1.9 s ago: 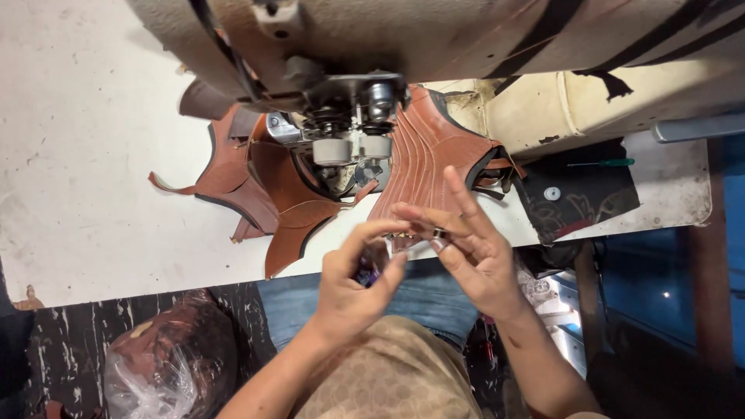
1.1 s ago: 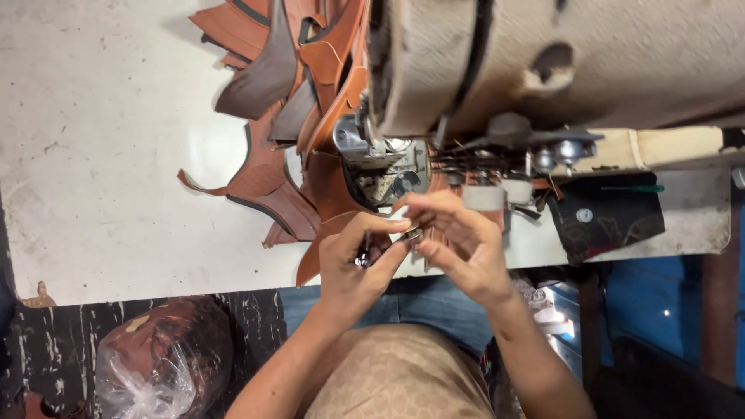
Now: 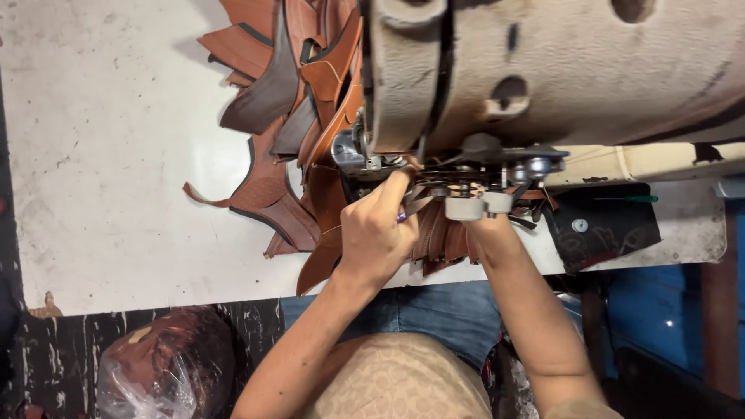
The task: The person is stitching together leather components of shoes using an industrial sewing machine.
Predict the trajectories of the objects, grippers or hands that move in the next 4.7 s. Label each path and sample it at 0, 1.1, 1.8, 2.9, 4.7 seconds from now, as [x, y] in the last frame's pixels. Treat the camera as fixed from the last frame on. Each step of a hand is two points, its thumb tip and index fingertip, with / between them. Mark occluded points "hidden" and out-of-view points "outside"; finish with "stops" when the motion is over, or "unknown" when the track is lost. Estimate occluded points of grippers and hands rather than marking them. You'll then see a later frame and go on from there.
purple thread snips: [403, 212] [363, 272] [310, 278] [265, 257] [285, 253]
left hand: [409, 200]/[413, 177] [378, 257]/[383, 240] [325, 260]/[327, 243] [266, 255]/[268, 231] [285, 247]/[284, 234]
right hand: [440, 176]/[442, 160] [410, 199]/[418, 201] [479, 187]/[483, 178] [507, 170]/[449, 170] outside/[744, 85]

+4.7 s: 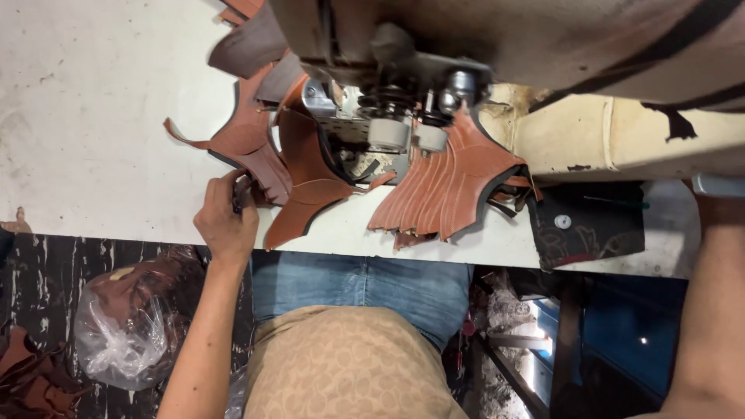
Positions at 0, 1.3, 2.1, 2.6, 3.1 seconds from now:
purple thread snips: [241, 193] [239, 198] [457, 297] [397, 277] [351, 280]
left hand: [242, 187]/[242, 173] [241, 193]/[243, 179] [459, 296]/[485, 261] [433, 284]/[439, 269] [374, 276]/[382, 268]
right hand: outside [652, 167]/[657, 158] [544, 302]/[503, 228] [550, 240]/[567, 220] [718, 193]/[720, 175]

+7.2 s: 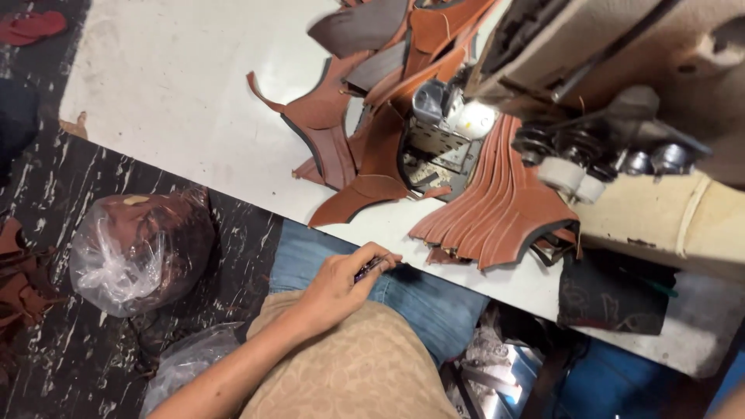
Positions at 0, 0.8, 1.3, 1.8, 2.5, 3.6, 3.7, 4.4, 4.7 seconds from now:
purple thread snips: [370, 269] [411, 285] [409, 279] [397, 271] [404, 279] [400, 278] [406, 274] [370, 256] [279, 233]
left hand: [384, 267]/[392, 259] [443, 310]/[447, 320] [445, 294]/[446, 303] [435, 286]/[438, 294] [442, 293]/[444, 301] [437, 288]/[439, 295] [442, 288]/[443, 295] [414, 270]/[418, 275] [331, 240]/[336, 243]

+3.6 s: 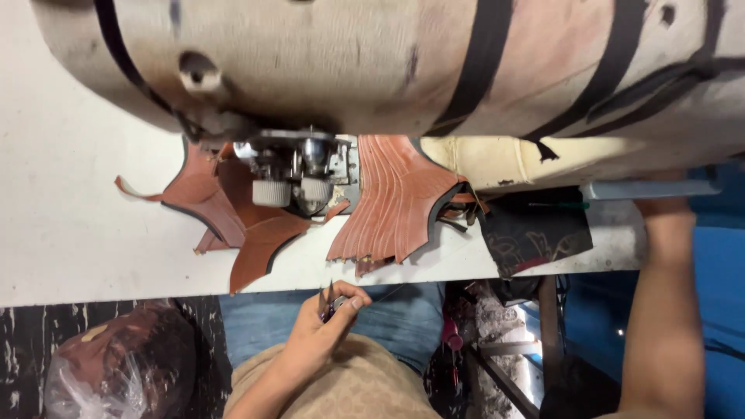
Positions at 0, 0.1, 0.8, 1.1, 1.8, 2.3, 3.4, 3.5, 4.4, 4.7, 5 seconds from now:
purple thread snips: [327, 305] [331, 299] [283, 300] [189, 319] [328, 302] [336, 276] [416, 289] [433, 293] [454, 235] [424, 240] [424, 240]
dark metal bobbin with thread: [341, 303] [346, 297] hidden hidden [355, 288] [405, 264] [496, 225] stops
green-handled screwdriver: [561, 205] [561, 205] [561, 205] [561, 205] [561, 205] [561, 205] [561, 205] [561, 205] [597, 286] [540, 312] hidden
left hand: [357, 300]/[363, 304] [360, 298]/[367, 303] [321, 296]/[329, 298] [235, 306]/[243, 305] [340, 304]/[351, 251] [338, 310]/[341, 274] [406, 307]/[420, 259] [424, 312]/[440, 262] [442, 298]/[469, 258] [336, 310]/[371, 287] [252, 288]/[302, 267]
right hand: [632, 136]/[645, 110] [625, 148]/[636, 122] [585, 188]/[587, 171] [553, 201]/[558, 211] [336, 324]/[340, 297] [364, 283]/[365, 258] [521, 333]/[531, 317] [549, 274]/[558, 256] [592, 272]/[595, 274] [531, 298]/[534, 290] [522, 283]/[528, 278]

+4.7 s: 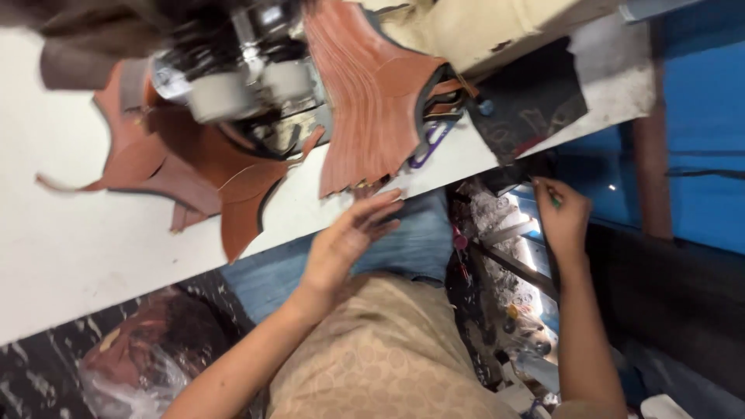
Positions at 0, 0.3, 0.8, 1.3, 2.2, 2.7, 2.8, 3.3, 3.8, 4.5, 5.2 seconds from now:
brown leather shoe upper with black trim: [242, 175] [242, 175] [243, 165] [222, 205] [266, 170] [272, 169] [271, 169] [249, 163] [267, 152] [271, 153] [276, 153]
left hand: [357, 229]/[387, 199] [254, 227]/[305, 192] [174, 126]/[136, 97] [61, 175]/[56, 147] [153, 105]/[96, 58] [175, 113]/[148, 77] [176, 112]/[148, 75] [151, 121]/[97, 88] [206, 117]/[174, 75] [224, 118]/[202, 108] [224, 122]/[203, 116]
right hand: [540, 184]/[541, 176] [524, 176]/[528, 169] [374, 164]/[373, 162] [199, 143]/[190, 147] [240, 87]/[243, 74] [226, 104]/[225, 87] [224, 104]/[220, 84] [234, 111]/[223, 92] [236, 125]/[228, 114] [385, 108]/[394, 95] [401, 133]/[405, 122]

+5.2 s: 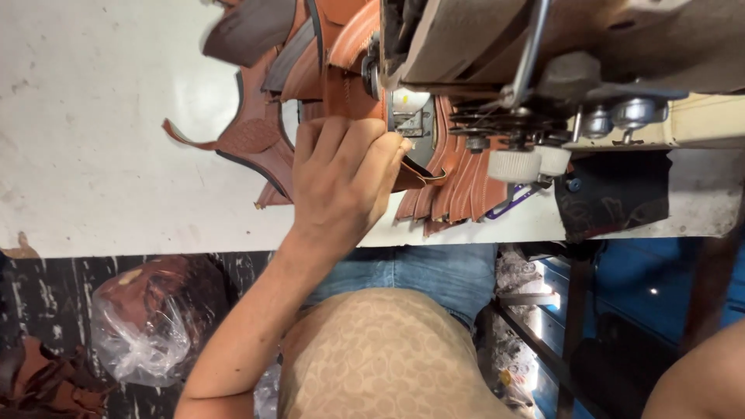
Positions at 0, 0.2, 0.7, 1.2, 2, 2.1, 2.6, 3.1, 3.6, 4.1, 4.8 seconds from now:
brown leather shoe upper with black trim: [402, 172] [402, 175] [394, 178] [386, 178] [380, 179] [380, 180] [382, 174] [381, 166] [367, 161] [368, 147] [359, 126]
left hand: [404, 144]/[396, 137] [402, 145]/[395, 131] [384, 159]/[398, 142] [371, 146]/[386, 126] [362, 165]/[334, 113] [362, 166]/[337, 114] [361, 156]/[342, 104] [360, 146]/[340, 93] [345, 205]/[349, 191] [354, 159]/[345, 143] [336, 107]/[342, 72]
right hand: [501, 180]/[507, 171] [499, 186]/[504, 177] [486, 183]/[489, 171] [441, 150]/[444, 128] [444, 130]/[411, 116] [433, 135]/[422, 110] [437, 139]/[422, 110] [447, 123]/[413, 92] [394, 142]/[392, 117] [397, 134]/[389, 118] [393, 132]/[382, 117]

